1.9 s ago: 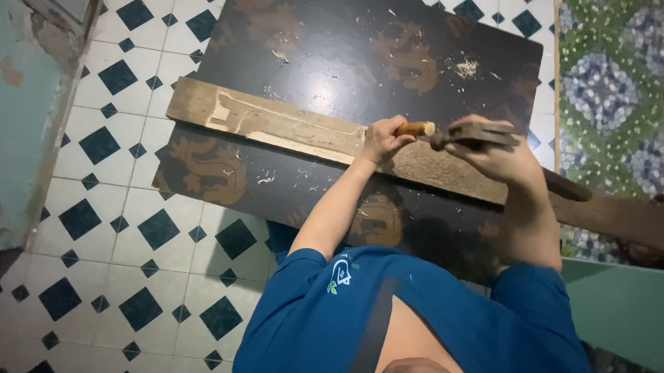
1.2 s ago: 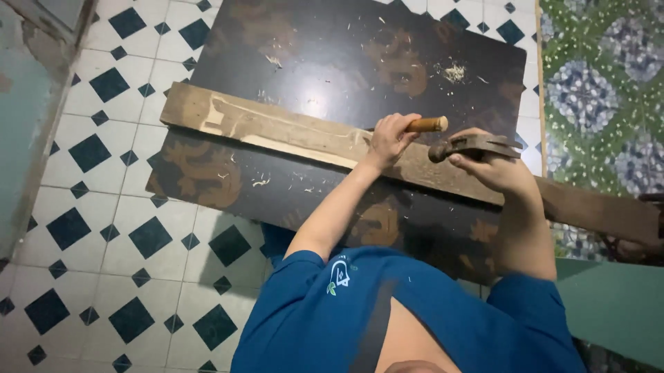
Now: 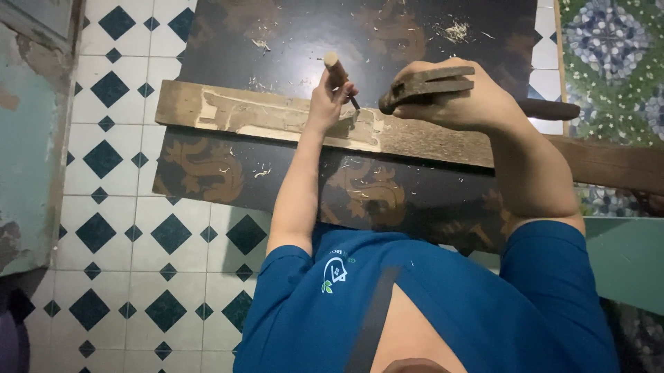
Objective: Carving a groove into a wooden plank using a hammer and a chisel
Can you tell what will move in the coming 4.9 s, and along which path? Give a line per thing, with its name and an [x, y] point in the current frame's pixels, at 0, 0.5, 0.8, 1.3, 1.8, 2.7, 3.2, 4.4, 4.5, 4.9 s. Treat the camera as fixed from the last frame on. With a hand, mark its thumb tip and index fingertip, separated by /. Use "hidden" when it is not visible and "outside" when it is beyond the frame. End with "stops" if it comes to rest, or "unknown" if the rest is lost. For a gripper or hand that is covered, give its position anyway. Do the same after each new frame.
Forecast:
chisel with wooden handle: [341, 81] [350, 80] [352, 84] [336, 95] [341, 95] [347, 93] [346, 94] [347, 97] [346, 98] [332, 120]
claw hammer: [448, 89] [432, 64] [413, 45] [439, 73] [450, 79] [441, 67] [434, 60] [418, 65] [422, 65] [451, 91]
left hand: [352, 82]/[346, 73] [358, 83]/[354, 70] [362, 85]/[357, 79] [349, 95]/[345, 90] [352, 99]/[347, 90] [357, 97]/[352, 90] [357, 100]/[351, 91] [356, 101]/[350, 92] [355, 101]/[349, 96] [346, 124]/[347, 123]
right hand: [397, 113]/[396, 86] [370, 81]/[372, 67] [350, 49]/[366, 50] [363, 83]/[372, 87] [380, 90]/[394, 85] [372, 82]/[384, 78] [362, 79]/[379, 74] [349, 74]/[365, 74] [351, 78]/[365, 73] [384, 99]/[405, 100]

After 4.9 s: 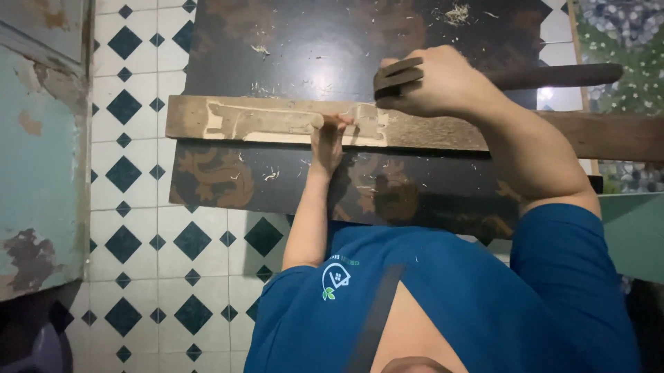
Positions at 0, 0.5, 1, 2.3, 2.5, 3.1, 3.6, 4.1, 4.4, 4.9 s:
chisel with wooden handle: [332, 121] [337, 116] [337, 116] [416, 139] [413, 141] [424, 127] [416, 122] [411, 125] [401, 126] [396, 121]
claw hammer: [446, 81] [450, 86] [448, 90] [496, 120] [490, 137] [513, 139] [512, 143] [491, 131] [470, 134] [471, 130]
left hand: [346, 124]/[347, 122] [345, 116]/[348, 117] [334, 115]/[346, 115] [423, 152]/[421, 140] [422, 155]/[422, 141] [432, 137]/[432, 126] [424, 132]/[422, 122] [418, 132]/[416, 124] [410, 133]/[409, 126] [404, 128]/[403, 121]
right hand: [379, 96]/[400, 94] [385, 102]/[394, 99] [395, 106]/[401, 98] [464, 125]/[467, 109] [455, 128]/[476, 134] [483, 135]/[495, 136] [489, 139]/[493, 131] [464, 124]/[471, 126] [440, 124]/[457, 139] [446, 125]/[456, 144]

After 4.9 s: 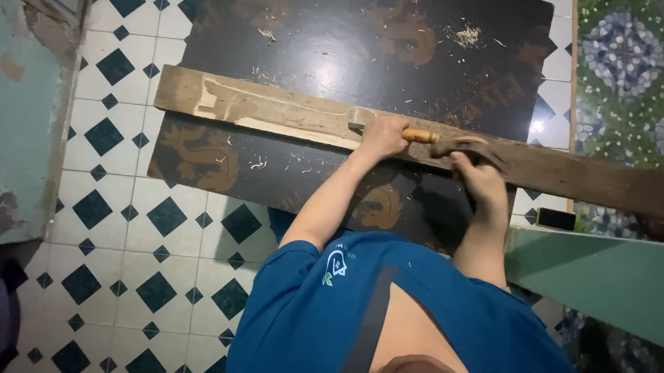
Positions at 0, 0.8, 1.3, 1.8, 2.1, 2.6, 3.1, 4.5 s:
chisel with wooden handle: [396, 133] [392, 122] [391, 116] [388, 117] [389, 118] [380, 117] [373, 117] [361, 111]
claw hammer: [468, 155] [461, 148] [458, 142] [464, 126] [470, 124] [451, 123] [444, 124] [434, 112]
left hand: [403, 142]/[404, 134] [398, 131]/[397, 123] [397, 122]/[396, 116] [398, 125]/[395, 117] [398, 126]/[394, 118] [388, 125]/[386, 117] [380, 123]/[379, 117] [366, 119]/[368, 110]
right hand: [445, 146]/[451, 166] [442, 139]/[444, 159] [438, 131]/[438, 150] [450, 112]/[444, 125] [455, 115]/[452, 128] [439, 125]/[444, 137] [416, 119]/[419, 144] [412, 109]/[415, 117]

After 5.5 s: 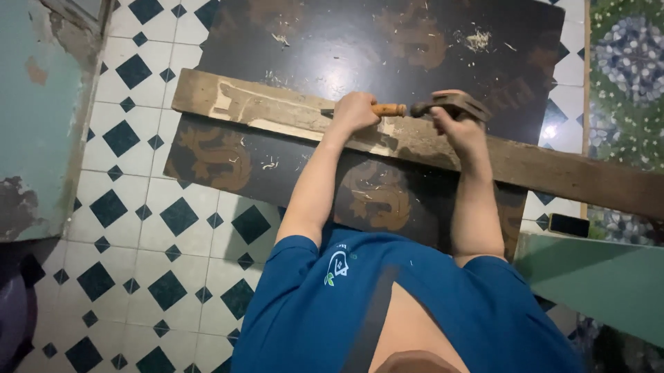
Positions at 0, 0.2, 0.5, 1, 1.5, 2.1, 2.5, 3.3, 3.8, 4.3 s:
chisel with wooden handle: [366, 110] [364, 115] [361, 116] [358, 111] [356, 109] [371, 121] [384, 126] [380, 123] [377, 118] [374, 121]
claw hammer: [452, 109] [439, 115] [430, 114] [444, 109] [429, 110] [446, 120] [474, 133] [447, 132] [460, 121] [445, 129]
left hand: [375, 121]/[376, 110] [372, 125]/[373, 114] [370, 126]/[371, 115] [366, 122]/[369, 109] [362, 120]/[365, 110] [388, 132]/[384, 119] [408, 140]/[391, 126] [403, 139]/[386, 126] [400, 132]/[382, 120] [399, 135]/[381, 123]
right hand: [426, 109]/[428, 108] [418, 117]/[421, 104] [401, 113]/[409, 127] [419, 112]/[420, 99] [406, 105]/[412, 124] [418, 120]/[423, 129] [454, 127]/[458, 115] [424, 124]/[430, 129] [437, 122]/[441, 109] [421, 123]/[427, 123]

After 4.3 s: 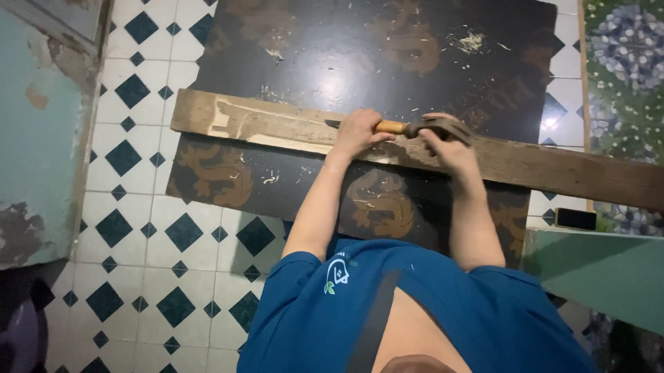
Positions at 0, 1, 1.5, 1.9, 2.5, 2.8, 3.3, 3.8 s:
chisel with wooden handle: [370, 125] [363, 119] [357, 116] [355, 113] [352, 113] [352, 112] [345, 110] [338, 110]
claw hammer: [441, 131] [448, 125] [421, 129] [425, 120] [425, 112] [433, 108] [414, 109] [389, 120]
left hand: [395, 138]/[377, 126] [385, 129]/[367, 121] [382, 129]/[364, 119] [378, 126]/[361, 117] [375, 124]/[358, 115] [375, 123]/[359, 114] [370, 120]/[353, 111] [361, 114]/[345, 114]
right hand: [417, 126]/[423, 125] [423, 125]/[428, 112] [398, 138]/[405, 121] [403, 118]/[411, 108] [387, 122]/[393, 107] [382, 124]/[388, 107] [388, 115]/[395, 98] [373, 125]/[377, 123]

